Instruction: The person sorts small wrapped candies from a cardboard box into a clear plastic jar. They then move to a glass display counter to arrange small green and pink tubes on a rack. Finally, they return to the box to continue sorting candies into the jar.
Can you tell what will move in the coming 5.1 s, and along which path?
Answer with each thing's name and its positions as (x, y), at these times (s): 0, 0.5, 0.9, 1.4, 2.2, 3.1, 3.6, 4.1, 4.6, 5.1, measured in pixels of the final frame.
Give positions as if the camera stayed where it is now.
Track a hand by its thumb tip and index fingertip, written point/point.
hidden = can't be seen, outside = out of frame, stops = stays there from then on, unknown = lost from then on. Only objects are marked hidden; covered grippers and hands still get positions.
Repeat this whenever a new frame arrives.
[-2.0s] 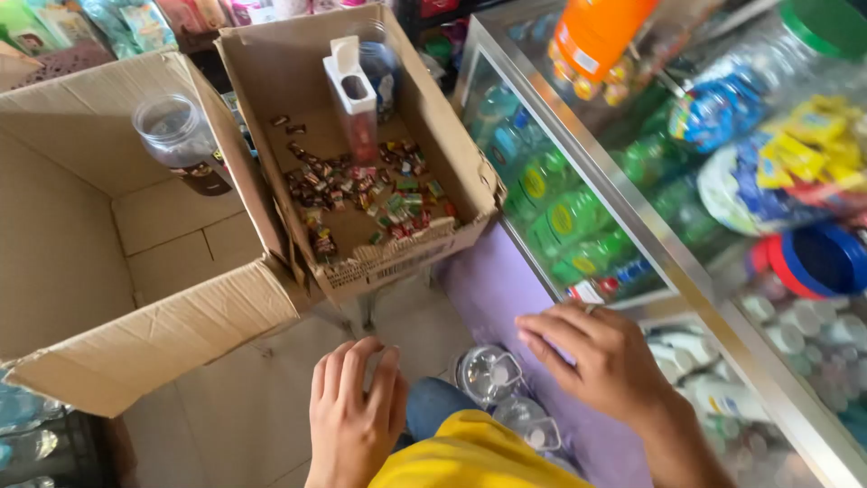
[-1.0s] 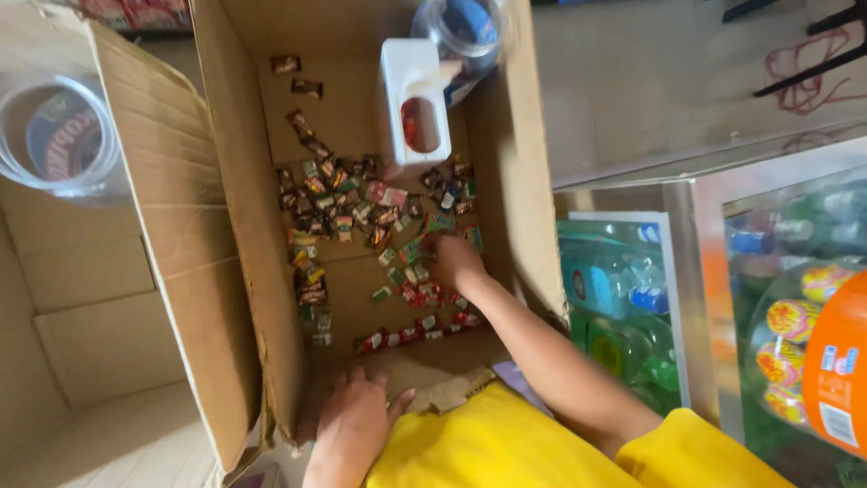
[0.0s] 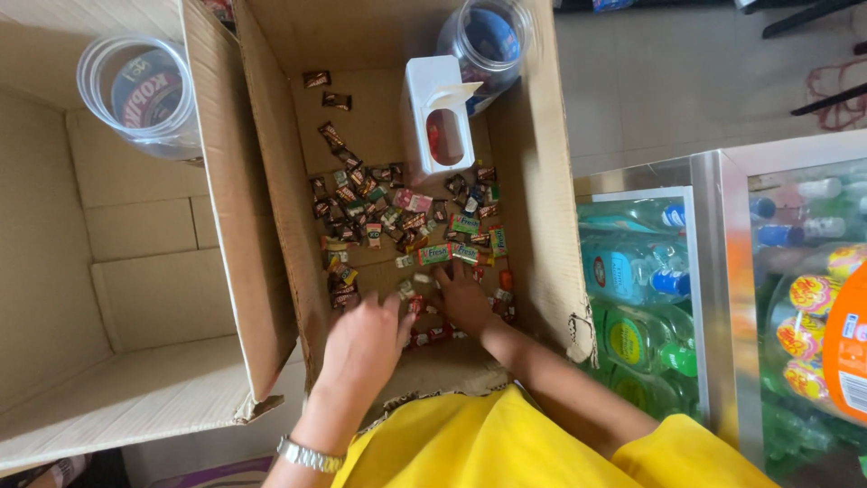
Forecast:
left hand: (409, 317)/(388, 308) (395, 274)/(381, 278) (405, 281)/(383, 271) (386, 281)/(380, 266) (396, 251)/(370, 232) (391, 290)/(388, 285) (400, 260)/(381, 235) (401, 145)/(385, 141) (351, 214)/(343, 203) (367, 214)/(362, 205)
right hand: (432, 299)/(435, 272) (455, 251)/(459, 241) (453, 173)/(471, 137) (434, 301)/(434, 292) (404, 277)/(398, 247) (464, 128)/(459, 126) (413, 242)/(406, 222) (421, 248)/(410, 234) (407, 142)/(422, 123) (463, 262)/(461, 236)

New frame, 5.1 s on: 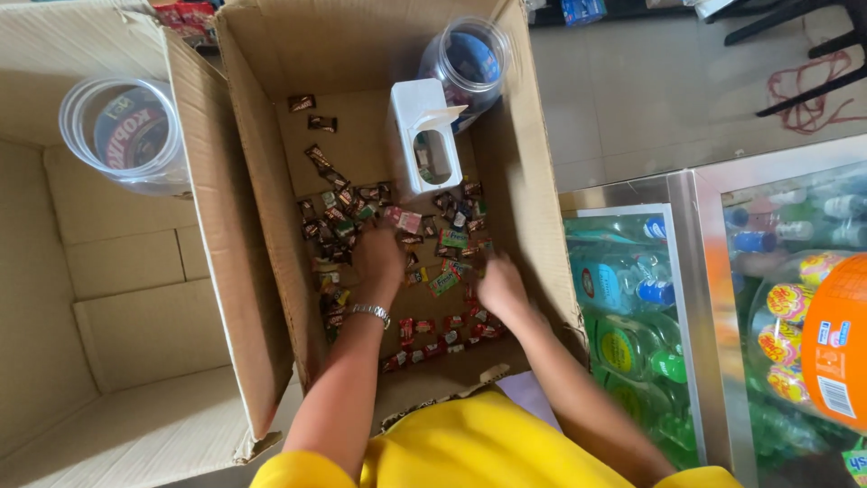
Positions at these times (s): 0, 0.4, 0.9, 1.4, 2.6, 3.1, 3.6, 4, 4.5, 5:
green and white wrapped candy: hidden hidden hidden hidden hidden hidden hidden (470, 271) (512, 337) (528, 343)
small handful of green wrapped candies: hidden hidden hidden hidden hidden (303, 224) (408, 200) (431, 189) hidden hidden
left hand: (392, 236)/(387, 228) (413, 182)/(397, 174) (370, 253)/(345, 237) (378, 247)/(365, 236) (308, 223)/(293, 216) (342, 228)/(320, 240) (424, 191)/(396, 199) (429, 197)/(415, 187) (360, 192)/(345, 187) (449, 304)/(453, 282)
right hand: (487, 279)/(485, 253) (460, 260)/(474, 226) (475, 259)/(472, 233) (468, 284)/(467, 261) (384, 293)/(372, 265) (396, 301)/(384, 282) (400, 291)/(403, 270) (462, 275)/(480, 268) (504, 346)/(516, 333) (537, 341)/(524, 332)

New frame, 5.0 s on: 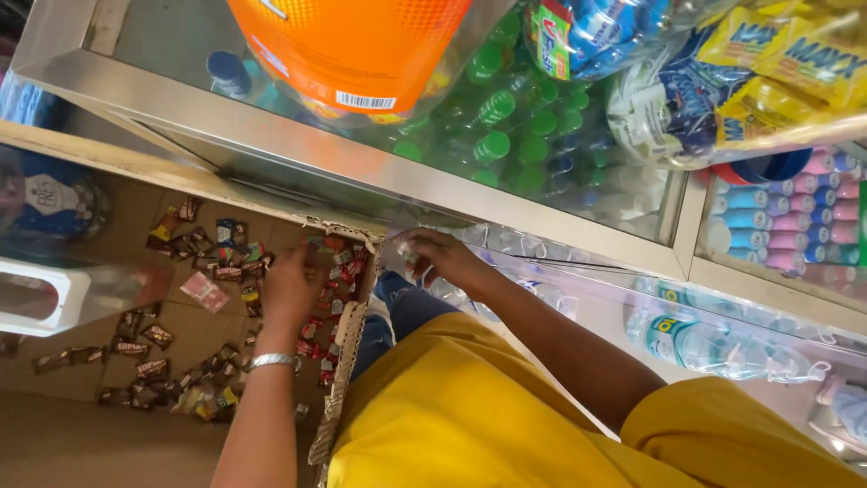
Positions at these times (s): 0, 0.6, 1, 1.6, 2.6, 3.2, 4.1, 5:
green and white wrapped candy: hidden hidden (294, 239) (76, 345) (20, 399) hidden hidden hidden
green and white wrapped candy: (408, 252) (403, 274) (400, 290) hidden hidden hidden hidden hidden
left hand: (323, 271)/(309, 248) (351, 267)/(336, 245) (283, 243)/(302, 245) (77, 362)/(81, 353) (36, 416)/(45, 397) outside (84, 478)/(92, 454) (67, 476)/(86, 445)
right hand: (412, 246)/(399, 244) (397, 262)/(409, 273) (377, 276)/(382, 293) (377, 239)/(382, 241) (75, 246)/(61, 189) (241, 405)/(220, 402) (280, 372)/(261, 371) (278, 396)/(256, 407)

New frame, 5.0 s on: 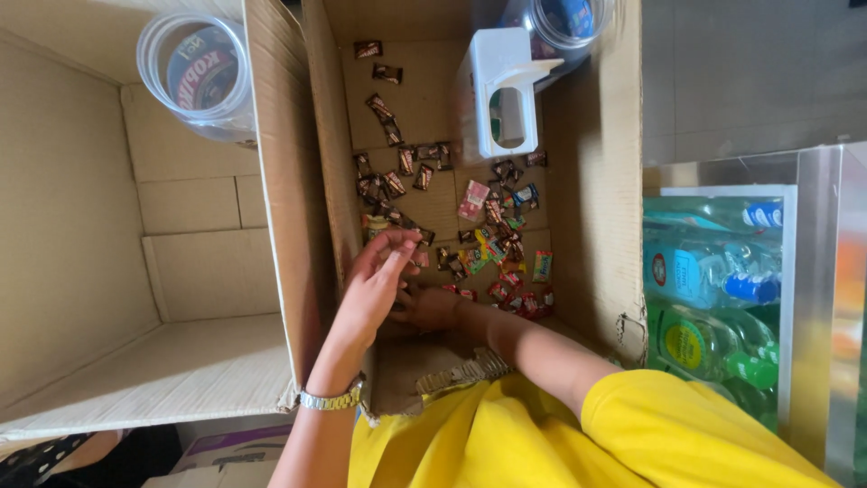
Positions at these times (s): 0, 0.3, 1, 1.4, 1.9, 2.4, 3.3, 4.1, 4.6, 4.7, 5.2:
small pink Tic Tac box: (473, 199) (473, 199) (473, 199) (473, 199) (473, 199) (473, 199) (473, 199) (473, 199) (466, 220) (469, 213) (493, 241)
bunch of green and white wrapped candies: hidden hidden (433, 280) (487, 258) (552, 235) (544, 227) (527, 137) hidden hidden hidden hidden
left hand: (407, 242)/(418, 237) (403, 240)/(412, 233) (402, 243)/(410, 237) (445, 247)/(452, 237) (532, 235)/(521, 207) (496, 172)/(468, 142) (411, 264)/(413, 252) (418, 256)/(419, 248) (417, 255)/(418, 244) (406, 244)/(415, 234) (423, 248)/(409, 252)
right hand: (406, 319)/(387, 311) (411, 315)/(394, 308) (429, 305)/(418, 288) (495, 253)/(485, 237) (574, 219)/(549, 214) (569, 205)/(544, 204) (547, 119)/(520, 116) (582, 117)/(545, 119) (471, 240)/(471, 209) (466, 248)/(462, 217) (508, 244)/(493, 229)

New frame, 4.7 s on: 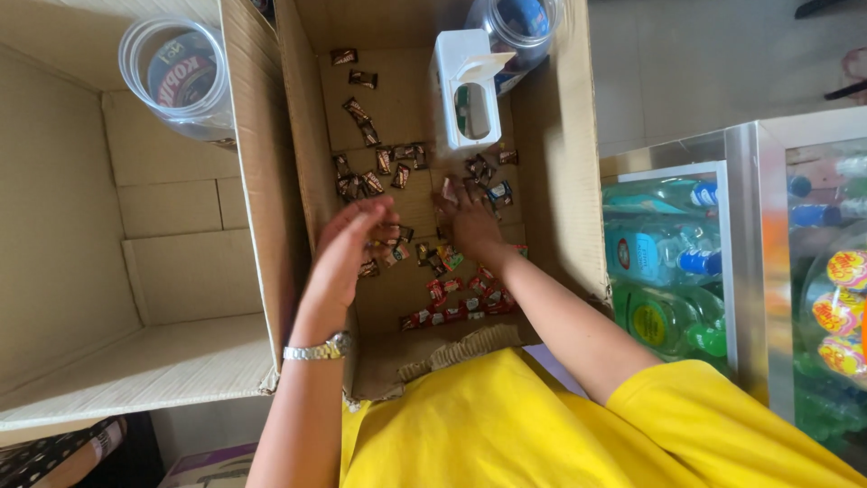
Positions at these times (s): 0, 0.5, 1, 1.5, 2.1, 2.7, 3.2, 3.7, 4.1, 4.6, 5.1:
small pink Tic Tac box: (448, 194) (474, 214) (508, 340) hidden hidden hidden hidden hidden (526, 403) outside outside
left hand: (378, 210)/(387, 202) (400, 221)/(387, 227) (391, 251)/(364, 225) (422, 141)/(403, 116) (488, 227)/(485, 225) (452, 315)/(454, 316) (450, 316)/(443, 318) (477, 148)/(463, 126) (483, 228)/(474, 223) outside outside
right hand: (443, 222)/(436, 192) (478, 211)/(465, 199) (493, 354)/(481, 344) (482, 364)/(482, 344) (475, 361)/(484, 336) (471, 354)/(477, 336) (474, 347)/(477, 318) (475, 360)/(481, 343) (489, 401)/(500, 375) outside outside

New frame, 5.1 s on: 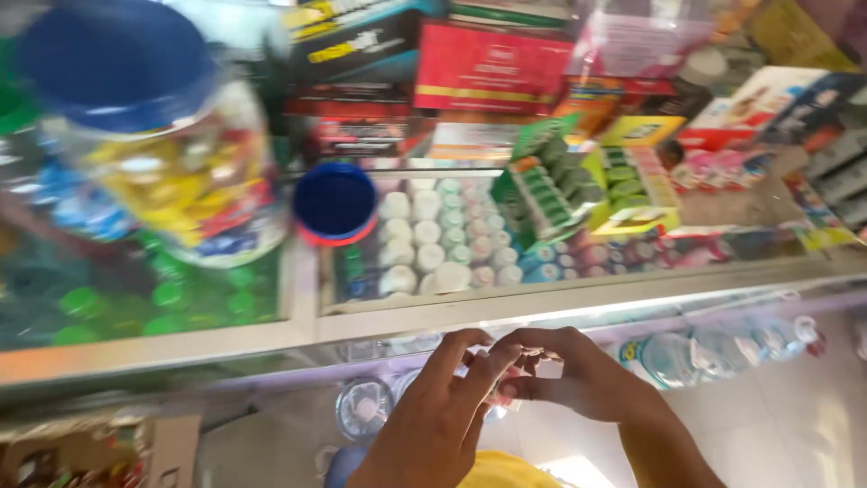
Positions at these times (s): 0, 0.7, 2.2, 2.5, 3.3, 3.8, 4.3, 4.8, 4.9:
small pink Tic Tac box: (509, 382) (674, 238) (679, 139) (675, 135) (669, 140) (680, 192) (663, 117) (660, 127) (657, 130)
left hand: (486, 405)/(508, 358) (531, 254)/(533, 237) (606, 133)/(596, 125) (610, 134)/(599, 129) (625, 132)/(612, 112) (604, 115)/(597, 102) (613, 115)/(613, 106) (622, 137)/(609, 129) (622, 133)/(614, 124)
right hand: (505, 389)/(495, 365) (673, 249)/(709, 227) (689, 143)/(695, 123) (681, 142)/(689, 119) (672, 149)/(679, 128) (671, 194)/(661, 184) (672, 126)/(685, 99) (660, 140)/(664, 115) (660, 140)/(665, 113)

